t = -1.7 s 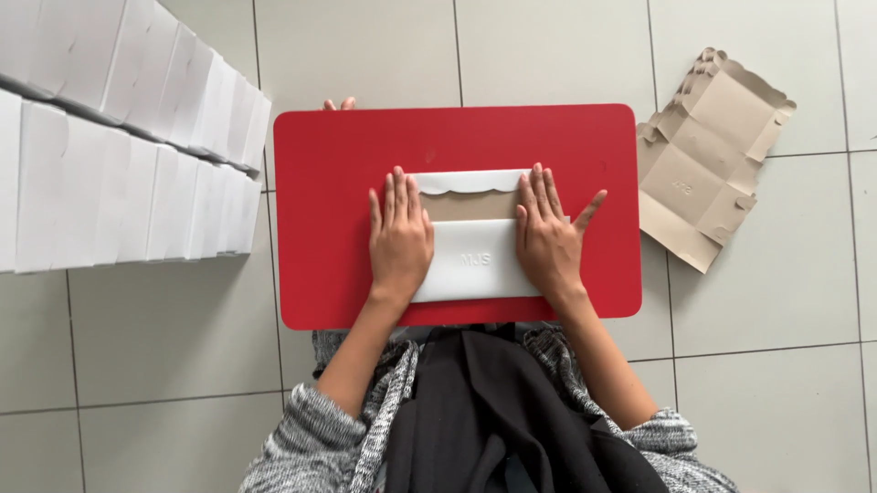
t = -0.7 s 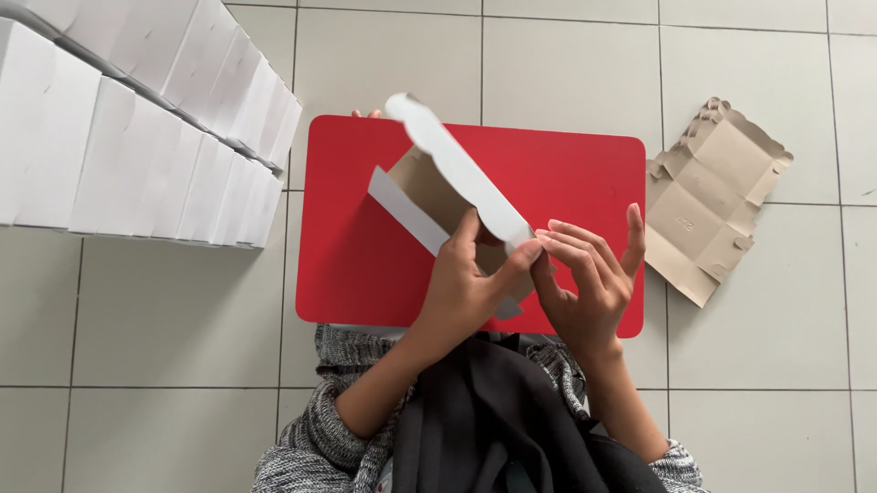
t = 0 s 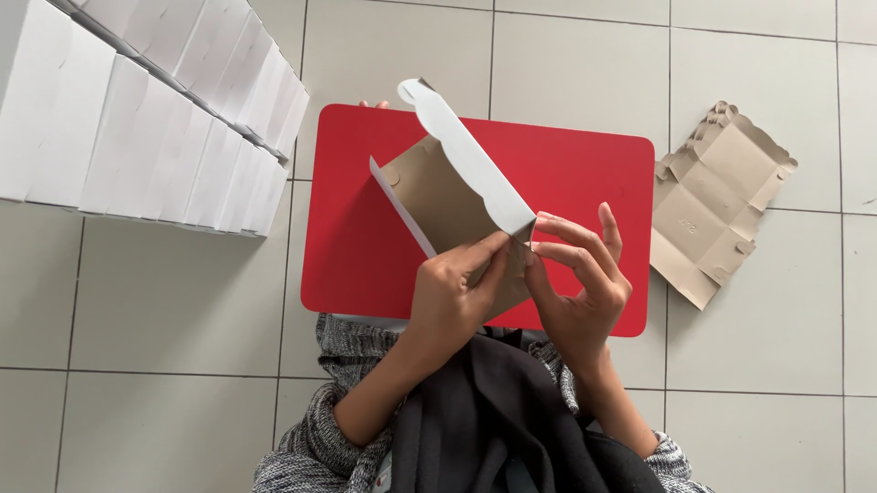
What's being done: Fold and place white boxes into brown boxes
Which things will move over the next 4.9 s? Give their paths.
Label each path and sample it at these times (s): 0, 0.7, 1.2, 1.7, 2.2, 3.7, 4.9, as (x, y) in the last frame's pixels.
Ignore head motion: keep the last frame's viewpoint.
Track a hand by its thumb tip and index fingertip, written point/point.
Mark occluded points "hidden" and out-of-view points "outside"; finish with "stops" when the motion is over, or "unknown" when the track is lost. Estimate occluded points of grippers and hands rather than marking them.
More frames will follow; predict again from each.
white folding cardboard box: (455, 199) (479, 197) (465, 240) (451, 217) (451, 217) (464, 201) (441, 207)
left hand: (509, 251)/(516, 236) (498, 249)/(501, 247) (379, 362)/(408, 223) (499, 291)/(495, 259) (503, 305)/(511, 242) (478, 268)/(488, 244) (473, 247)/(474, 242)
right hand: (526, 248)/(531, 254) (503, 275)/(531, 268) (568, 213)/(561, 217) (514, 270)/(530, 275) (517, 259)/(514, 265) (595, 153)/(600, 179) (520, 268)/(539, 280)

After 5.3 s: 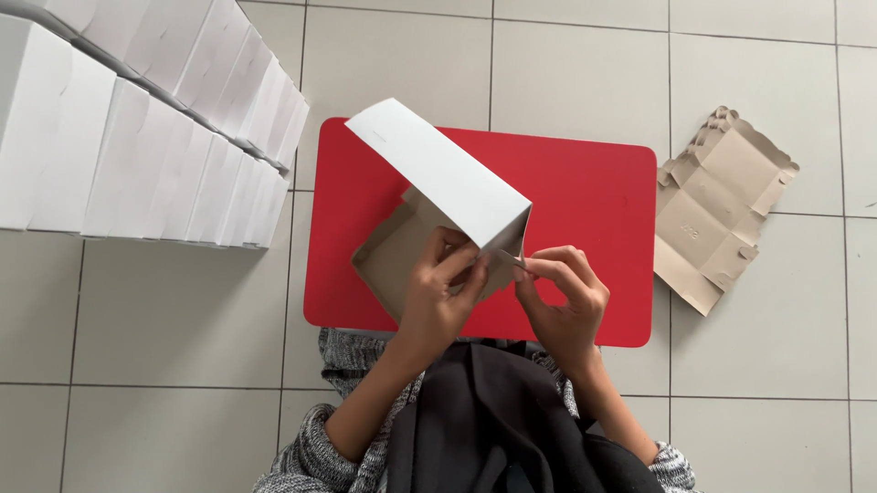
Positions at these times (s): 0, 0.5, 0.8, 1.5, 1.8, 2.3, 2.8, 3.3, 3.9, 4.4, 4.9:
white folding cardboard box: (436, 208) (428, 208) (438, 212) (455, 193) (456, 184) (448, 188) (449, 185) (453, 174) (520, 243) stops
left hand: (492, 255)/(488, 257) (496, 268)/(511, 248) (491, 303)/(506, 230) (481, 267)/(485, 256) (478, 254)/(479, 253) (486, 246)/(487, 242) (489, 253)/(487, 244) (491, 259)/(499, 257) (565, 338)/(560, 279) (533, 282)/(522, 261) (486, 225)/(493, 236)
right hand: (518, 262)/(519, 266) (512, 255)/(518, 259) (501, 262)/(505, 251) (522, 244)/(523, 247) (516, 255)/(520, 257) (504, 259)/(505, 263) (495, 261)/(500, 258) (568, 240)/(559, 225) (592, 271)/(602, 215) (576, 241)/(588, 204) (592, 220)/(588, 201)

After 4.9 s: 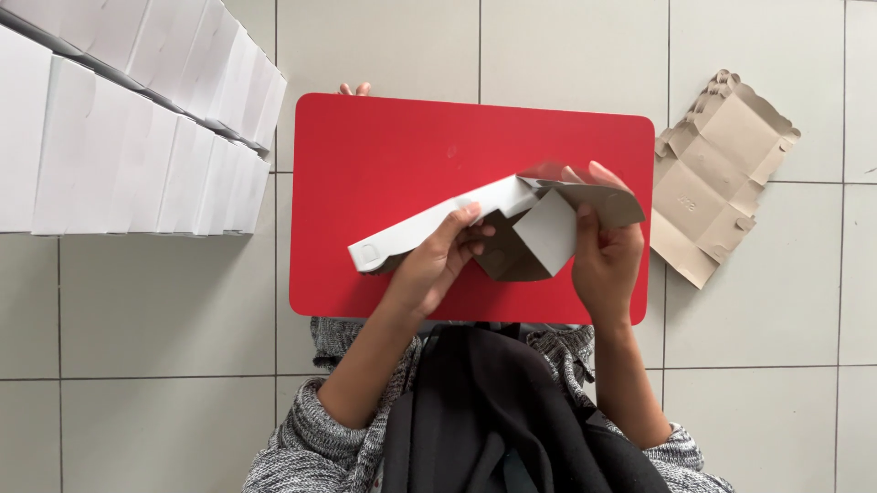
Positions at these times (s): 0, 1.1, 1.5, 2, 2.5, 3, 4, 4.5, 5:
white folding cardboard box: (514, 222) (468, 233) (467, 233) (476, 226) (480, 234) (480, 222) (486, 206) (484, 264) (483, 255)
left hand: (476, 207)/(484, 218) (501, 215)/(498, 221) (492, 238)/(492, 218) (518, 260)/(526, 244) (504, 254)/(508, 256) (514, 241)/(507, 241) (449, 282)/(451, 262) (422, 270)/(442, 192) (448, 261)/(439, 187)
right hand: (589, 199)/(585, 178) (497, 219)/(502, 220) (486, 227)/(487, 223) (479, 229)/(493, 195) (508, 263)/(535, 229) (524, 246)/(536, 261) (569, 223)/(583, 195) (561, 214)/(555, 214) (500, 370)/(490, 262)

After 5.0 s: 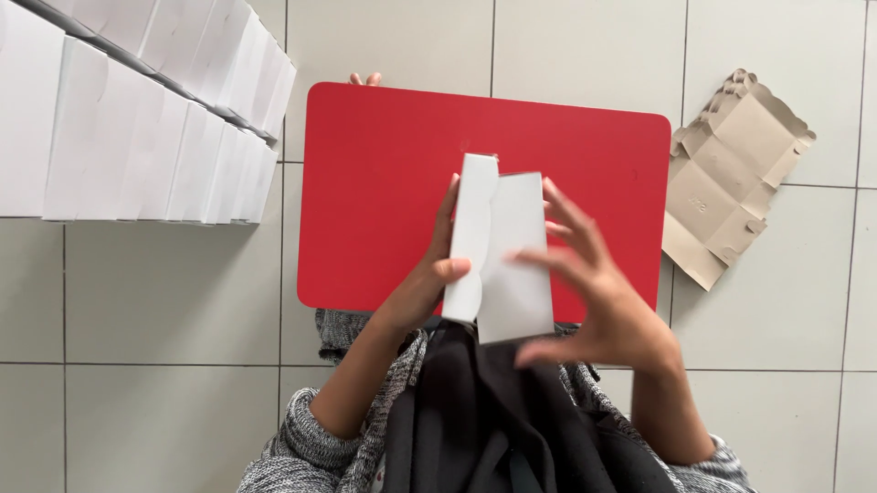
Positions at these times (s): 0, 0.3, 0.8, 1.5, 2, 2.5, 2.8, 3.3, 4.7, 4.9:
white folding cardboard box: (500, 251) (506, 242) (509, 221) (494, 214) (456, 230) (472, 232) (436, 196) outside outside outside
left hand: (465, 256)/(455, 180) (464, 263)/(476, 184) (453, 250)/(468, 192) (502, 297)/(490, 184) (494, 281)/(491, 200) (463, 309)/(390, 238) (404, 289)/(314, 235) unknown
right hand: (515, 367)/(508, 258) (522, 322)/(511, 271) (541, 290)/(538, 245) (554, 237)/(569, 186) (514, 214)/(504, 196) (515, 216)/(508, 194) (472, 175)/(461, 157) unknown

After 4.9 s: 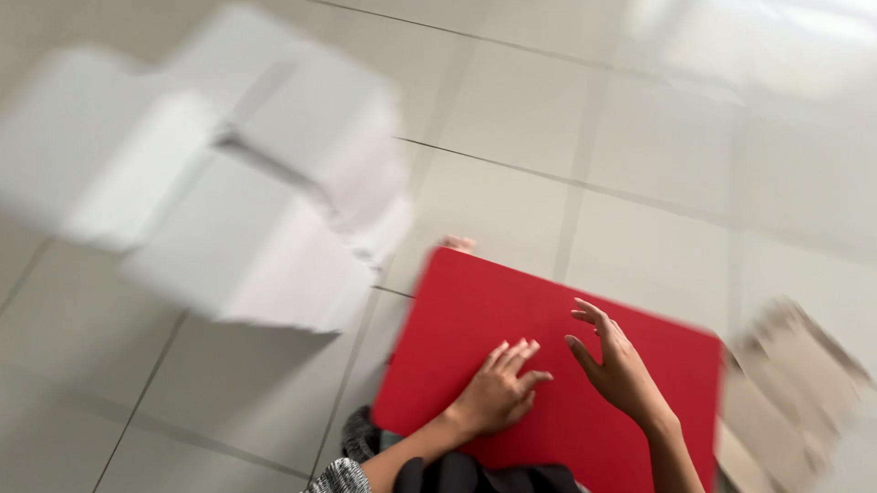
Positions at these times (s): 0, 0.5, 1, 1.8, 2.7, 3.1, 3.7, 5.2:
white folding cardboard box: (792, 397) (792, 397) (566, 212) (568, 201) (697, 165) (216, 420) (247, 423) (228, 480)
left hand: (532, 392)/(548, 373) (511, 315)/(528, 291) (499, 307)/(513, 279) (519, 273)/(527, 272) (536, 225)/(536, 200) (82, 344)/(172, 285) (352, 473)/(325, 412) (300, 389)/(237, 379)
right hand: (570, 343)/(575, 306) (559, 305)/(564, 272) (542, 313)/(531, 276) (551, 285)/(534, 274) (709, 256)/(711, 283) (325, 480)/(321, 483) (328, 445)/(325, 414) (337, 362)/(316, 326)

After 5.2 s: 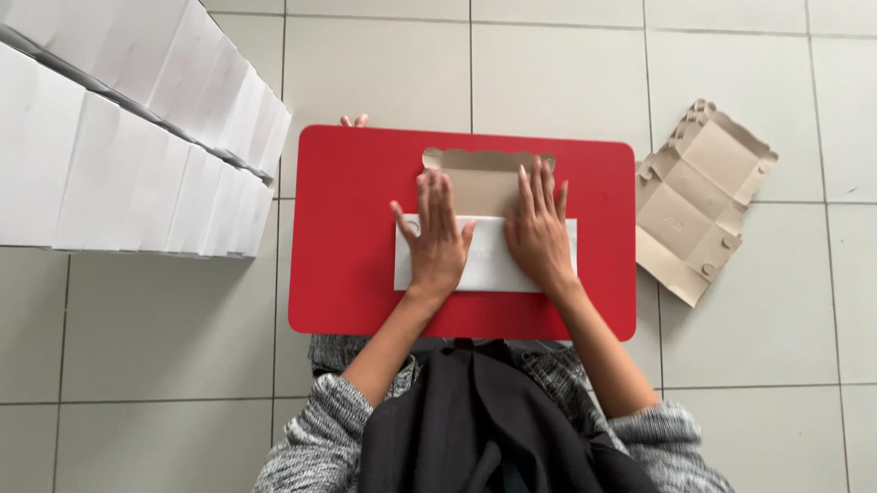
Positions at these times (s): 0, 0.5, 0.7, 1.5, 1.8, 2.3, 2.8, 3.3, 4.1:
white folding cardboard box: (486, 226) (490, 234) (485, 236) (501, 240) (518, 207) (496, 205) (481, 208) (472, 199) (478, 231)
left hand: (472, 219)/(445, 178) (488, 228)/(481, 181) (460, 221)/(441, 177) (493, 176)/(499, 172) (511, 192)/(505, 171) (549, 256)/(533, 236) (527, 256)/(526, 244) (515, 249)/(517, 236) (432, 307)/(431, 307)
right hand: (511, 212)/(521, 170) (486, 211)/(488, 180) (508, 211)/(532, 176) (566, 213)/(591, 183) (605, 206)/(615, 210) (558, 239)/(570, 250) (533, 253)/(548, 262) (520, 253)/(525, 258) (593, 191)/(581, 189)

